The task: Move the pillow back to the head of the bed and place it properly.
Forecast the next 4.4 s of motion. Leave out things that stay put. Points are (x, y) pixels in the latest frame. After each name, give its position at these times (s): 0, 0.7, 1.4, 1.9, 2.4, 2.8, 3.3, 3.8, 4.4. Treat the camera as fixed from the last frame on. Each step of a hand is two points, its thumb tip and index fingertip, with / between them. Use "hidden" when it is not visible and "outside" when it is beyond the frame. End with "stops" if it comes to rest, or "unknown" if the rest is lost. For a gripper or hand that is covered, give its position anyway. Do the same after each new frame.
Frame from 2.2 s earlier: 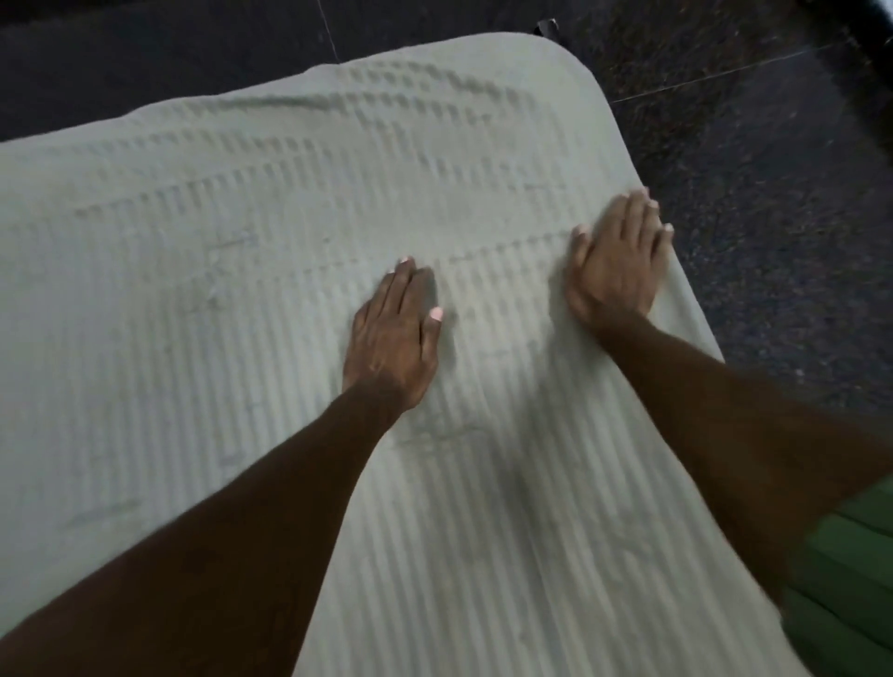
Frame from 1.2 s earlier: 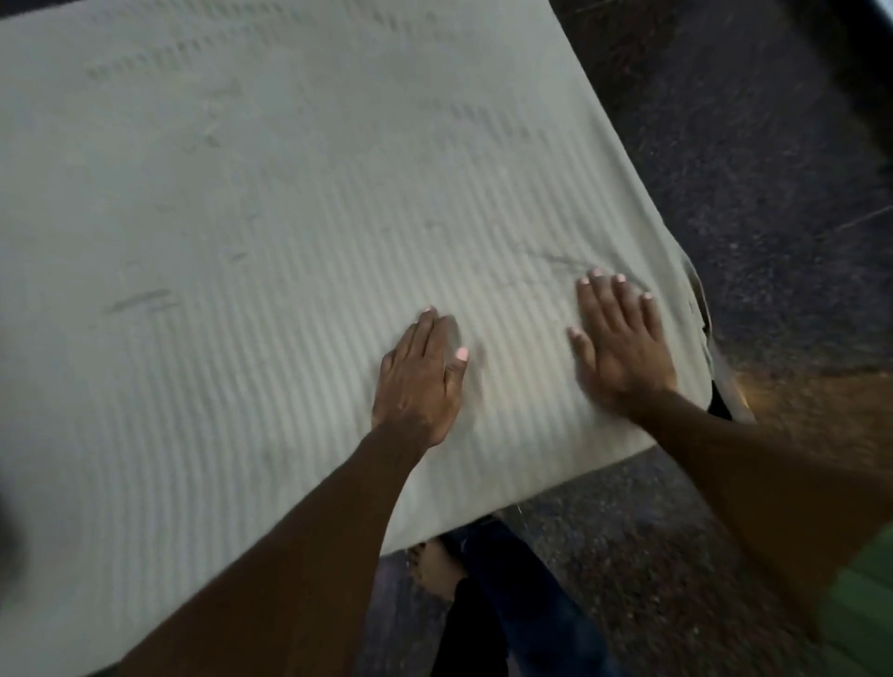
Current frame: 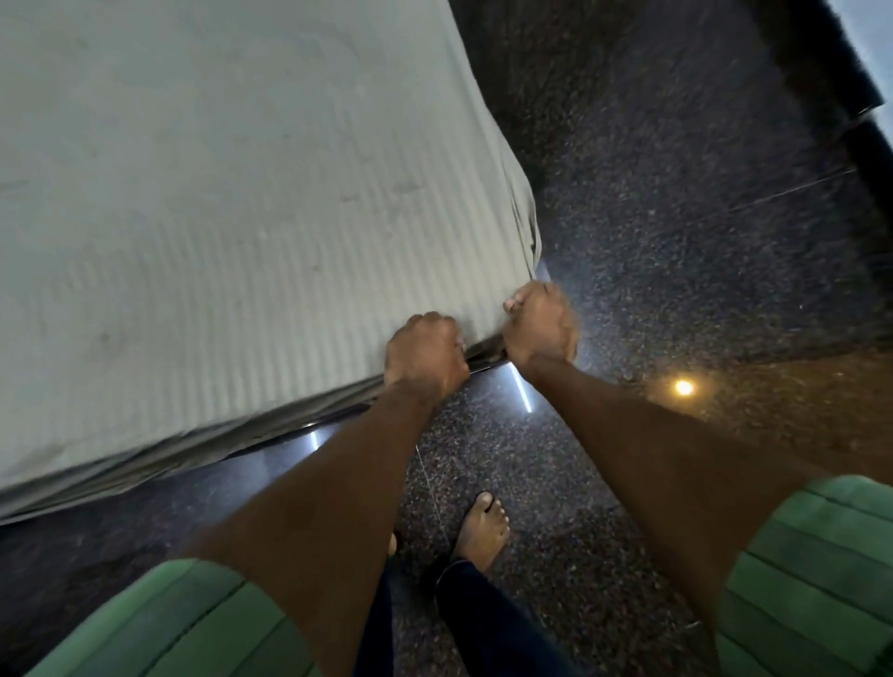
left hand: (452, 344)/(451, 341) (499, 192)/(501, 190) (460, 166)/(476, 148) (461, 158)/(464, 134) (475, 130)/(450, 79) (479, 130)/(417, 97) (465, 99)/(409, 63) (448, 54)/(407, 18) (438, 1)/outside
right hand: (519, 305)/(523, 301) (459, 228)/(482, 230) (485, 169)/(489, 192) (479, 133)/(468, 134) (495, 102)/(503, 72) (460, 101)/(467, 43) (461, 99)/(446, 34) (437, 44)/(461, 3) outside

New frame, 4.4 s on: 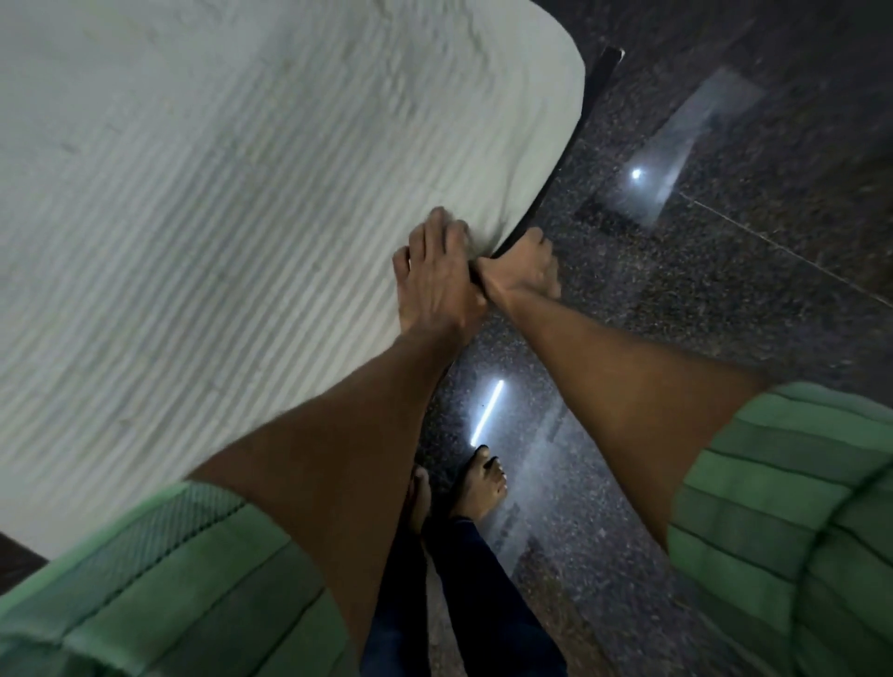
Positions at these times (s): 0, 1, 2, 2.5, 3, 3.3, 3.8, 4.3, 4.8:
left hand: (467, 290)/(459, 236) (513, 216)/(493, 127) (524, 156)/(498, 88) (556, 131)/(536, 57) (563, 124)/(508, 42) (561, 101)/(521, 27) (553, 111)/(523, 34) (553, 126)/(520, 28) (543, 114)/(517, 41)
right hand: (467, 251)/(526, 239) (511, 203)/(571, 167) (577, 102)/(580, 95) (564, 96)/(582, 80) (561, 117)/(544, 19) (540, 99)/(524, 30) outside (556, 4)/outside (541, 102)/(515, 19)

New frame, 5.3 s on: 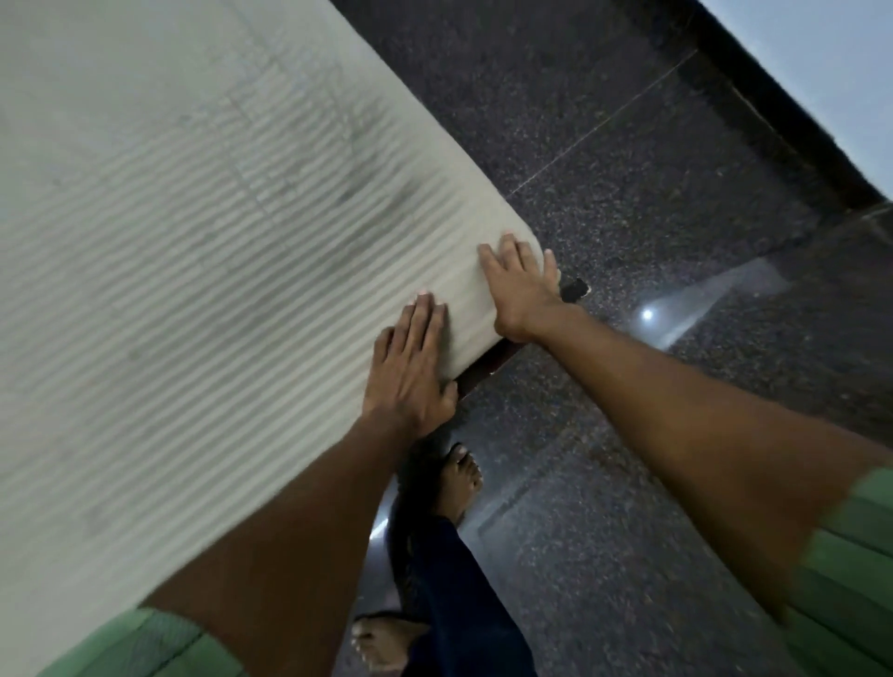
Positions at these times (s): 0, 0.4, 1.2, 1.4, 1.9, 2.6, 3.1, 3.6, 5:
left hand: (453, 384)/(436, 301) (299, 475)/(268, 401) outside outside unknown
right hand: (511, 308)/(492, 236) (331, 427)/(314, 360) outside outside outside unknown

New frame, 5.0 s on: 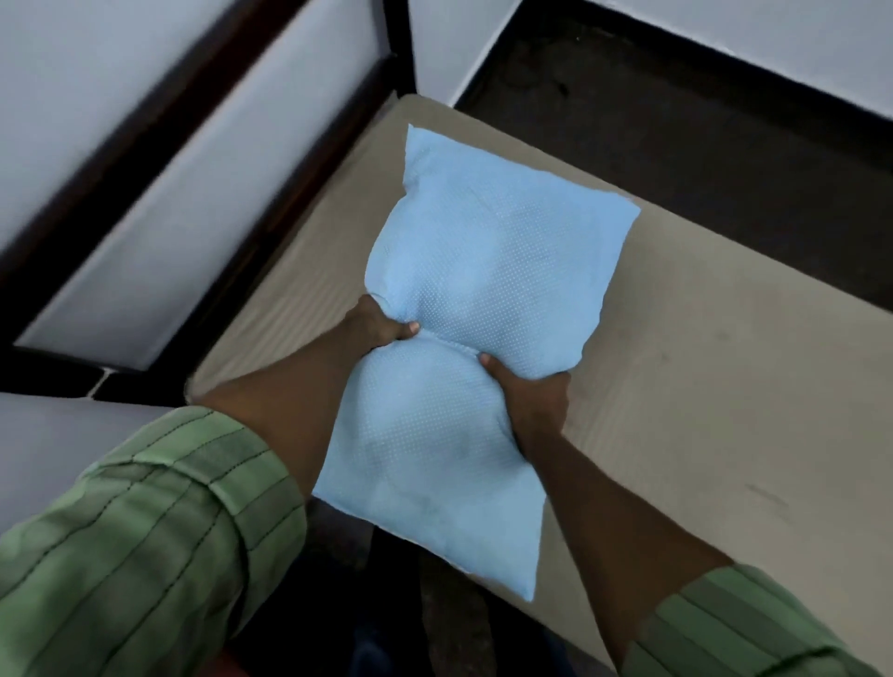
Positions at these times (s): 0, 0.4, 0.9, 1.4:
light blue pillow: (467, 342) (275, 271) (329, 218) (385, 149)
left hand: (431, 329)/(378, 298) (226, 248)/(184, 235) (292, 143)/(266, 140) (363, 161)/(366, 132)
right hand: (483, 356)/(556, 354) (272, 288)/(333, 292) (372, 201)/(423, 252) (358, 177)/(396, 174)

